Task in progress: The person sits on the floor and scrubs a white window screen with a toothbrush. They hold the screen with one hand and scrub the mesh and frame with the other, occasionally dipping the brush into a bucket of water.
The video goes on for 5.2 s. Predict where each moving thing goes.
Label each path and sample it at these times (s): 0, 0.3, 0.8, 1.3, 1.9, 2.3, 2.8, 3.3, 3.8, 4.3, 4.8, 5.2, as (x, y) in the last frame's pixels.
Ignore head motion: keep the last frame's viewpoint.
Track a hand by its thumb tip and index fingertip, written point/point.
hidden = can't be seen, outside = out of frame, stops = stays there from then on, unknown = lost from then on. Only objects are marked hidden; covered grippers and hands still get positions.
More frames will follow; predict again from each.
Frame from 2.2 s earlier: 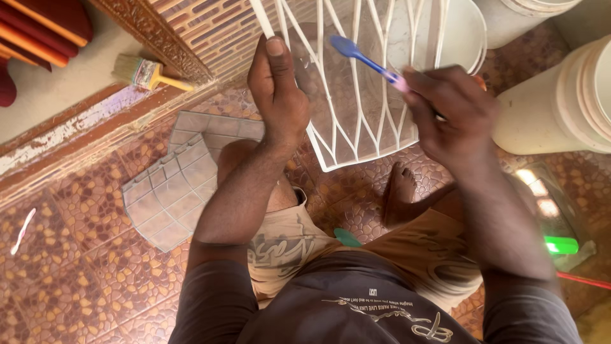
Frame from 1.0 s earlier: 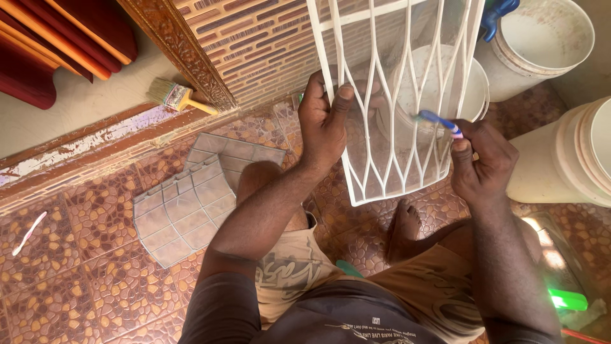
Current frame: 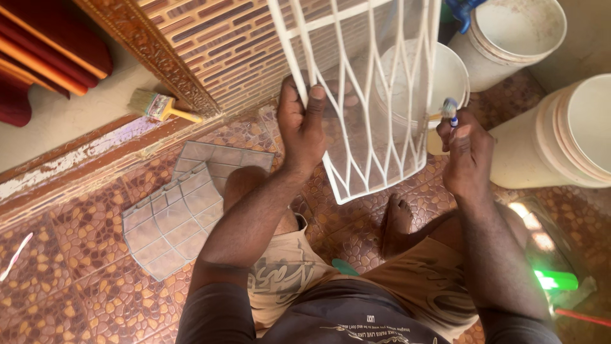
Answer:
white mesh screen: (365, 84) (361, 80) (339, 75) (329, 69) (320, 75) (327, 81) (341, 83) (346, 96) (343, 94) (342, 96) (344, 94) (341, 89)
blue and pink toothbrush: (453, 129) (451, 127) (442, 147) (447, 150) (449, 178) (432, 180) (434, 148) (396, 107) (403, 96) (400, 84) (395, 115) (392, 116)
left hand: (318, 88)/(321, 81) (313, 84)/(317, 80) (298, 81)/(298, 74) (285, 75)/(285, 67) (267, 72)/(265, 64) (274, 80)/(277, 73) (280, 78)/(295, 81) (284, 85)/(293, 77) (284, 86)/(294, 97) (284, 84)/(295, 94) (283, 82)/(293, 93) (276, 81)/(289, 92)
right hand: (467, 129)/(443, 137) (467, 107)/(449, 135) (437, 131)/(450, 83) (438, 119)/(430, 128) (391, 206)/(391, 188) (399, 172)/(387, 143) (406, 144)/(401, 132) (360, 136)/(358, 139) (358, 96)/(356, 99) (366, 71)/(364, 83) (353, 125)/(350, 132) (351, 123)/(350, 132)

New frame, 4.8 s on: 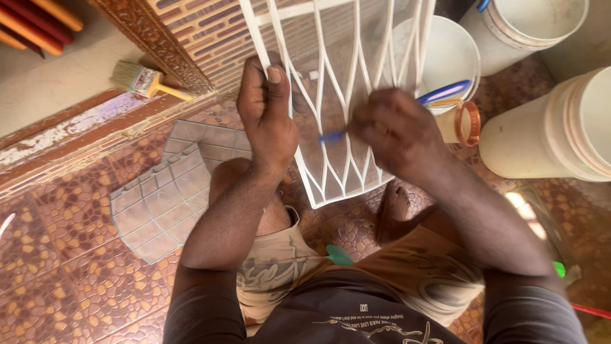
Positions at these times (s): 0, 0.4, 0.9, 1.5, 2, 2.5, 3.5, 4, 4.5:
white mesh screen: (342, 86) (338, 81) (350, 86) (343, 87) (341, 85) (336, 80) (336, 80) (331, 79) (329, 76)
blue and pink toothbrush: (395, 111) (393, 113) (411, 106) (401, 143) (398, 160) (396, 139) (435, 119) (453, 132) (452, 140)
left hand: (274, 71)/(286, 82) (267, 70)/(282, 81) (279, 67)/(289, 82) (272, 64)/(285, 74) (271, 69)/(285, 75) (266, 60)/(278, 71) (263, 59)/(269, 76) stops
right hand: (350, 119)/(346, 128) (347, 118)/(346, 127) (366, 103)/(370, 104) (363, 161)/(362, 159) (367, 184)/(361, 178) (356, 151)/(362, 151) (409, 125)/(397, 118) (392, 127)/(421, 137) (416, 139)/(415, 136)

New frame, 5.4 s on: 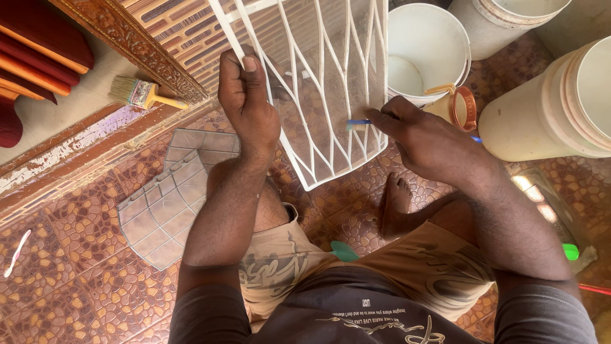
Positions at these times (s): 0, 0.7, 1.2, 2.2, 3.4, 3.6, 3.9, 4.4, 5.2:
white mesh screen: (315, 71) (327, 75) (337, 76) (330, 77) (325, 75) (322, 75) (323, 75) (327, 80) (311, 82)
blue and pink toothbrush: (415, 130) (372, 119) (357, 96) (374, 74) (369, 108) (367, 109) (363, 107) (373, 95) (376, 156)
left hand: (248, 60)/(259, 75) (270, 67)/(279, 62) (270, 70)/(286, 71) (259, 65)/(273, 70) (255, 69)/(274, 71) (254, 68)/(274, 69) (252, 62)/(274, 71) (251, 64)/(271, 67) (236, 68)/(258, 69)
right hand: (396, 137)/(362, 110) (373, 117)/(361, 108) (366, 93)/(343, 101) (380, 76)/(366, 81) (368, 110)/(363, 105) (364, 109)/(362, 105) (363, 105)/(357, 104) (374, 99)/(381, 92) (372, 162)/(370, 159)

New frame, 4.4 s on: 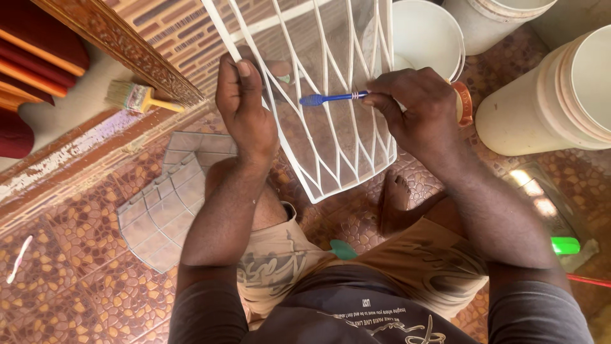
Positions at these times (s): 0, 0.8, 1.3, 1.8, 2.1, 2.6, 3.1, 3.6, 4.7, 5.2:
white mesh screen: (319, 80) (303, 83) (305, 85) (303, 85) (301, 84) (304, 80) (327, 72) (327, 66) (302, 65) (306, 67)
blue and pink toothbrush: (367, 95) (372, 156) (366, 151) (369, 153) (365, 155) (398, 87) (428, 59) (424, 52) (428, 23) (338, 71)
left hand: (241, 66)/(263, 69) (227, 71)/(250, 71) (229, 68)/(252, 70) (225, 66)/(247, 70) (226, 65)/(248, 68) (228, 69)/(252, 69) (254, 69)/(273, 66) (281, 77)/(281, 62) (261, 89)/(276, 81) (264, 84)/(275, 77)
right hand: (369, 99)/(375, 91) (368, 162)/(367, 159) (365, 160)/(365, 152) (370, 161)/(371, 150) (363, 163)/(366, 155) (399, 84)/(403, 82) (404, 47)/(412, 58) (398, 32)/(403, 21) (424, 49)/outside (357, 86)/(342, 69)

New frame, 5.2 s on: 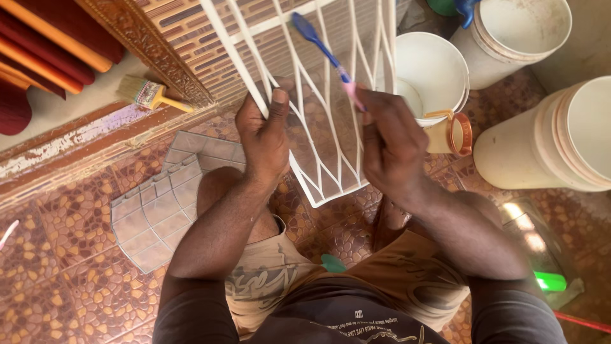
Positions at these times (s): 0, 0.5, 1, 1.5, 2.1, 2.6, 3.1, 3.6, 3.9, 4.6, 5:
white mesh screen: (320, 84) (313, 87) (303, 81) (315, 85) (324, 83) (320, 84) (319, 82) (308, 81) (307, 82) stops
blue and pink toothbrush: (351, 92) (352, 120) (329, 76) (344, 110) (360, 70) (369, 72) (364, 71) (355, 72) (359, 125) (354, 94) (398, 94)
left hand: (278, 96)/(289, 90) (274, 94)/(285, 89) (265, 92)/(276, 87) (275, 88)/(286, 84) (282, 91)/(294, 86) (282, 91)/(294, 85) (282, 84)/(291, 84) (271, 86)/(280, 80) (273, 88)/(281, 87) (265, 83)/(274, 79) (258, 86)/(271, 91)
right hand: (368, 108)/(356, 91) (372, 138)/(359, 117) (351, 104)/(338, 80) (354, 128)/(346, 112) (377, 84)/(375, 89) (381, 94)/(376, 86) (372, 99)/(363, 81) (367, 106)/(361, 84) (368, 139)/(359, 122) (365, 118)/(359, 103) (407, 96)/(399, 92)

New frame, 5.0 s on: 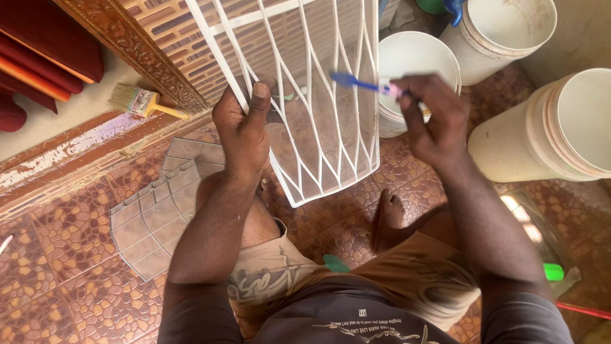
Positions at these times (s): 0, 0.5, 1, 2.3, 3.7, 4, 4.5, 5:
white mesh screen: (302, 82) (301, 82) (300, 80) (302, 84) (297, 76) (290, 76) stops
blue and pink toothbrush: (395, 91) (372, 44) (373, 88) (381, 76) (355, 98) (374, 147) (374, 132) (363, 132)
right hand: (404, 92)/(396, 89) (372, 45)/(378, 51) (370, 83)/(380, 76) (376, 78)/(393, 78) (354, 100)/(356, 101) (376, 148)/(378, 147) (378, 136)/(375, 134) (364, 139)/(362, 143)

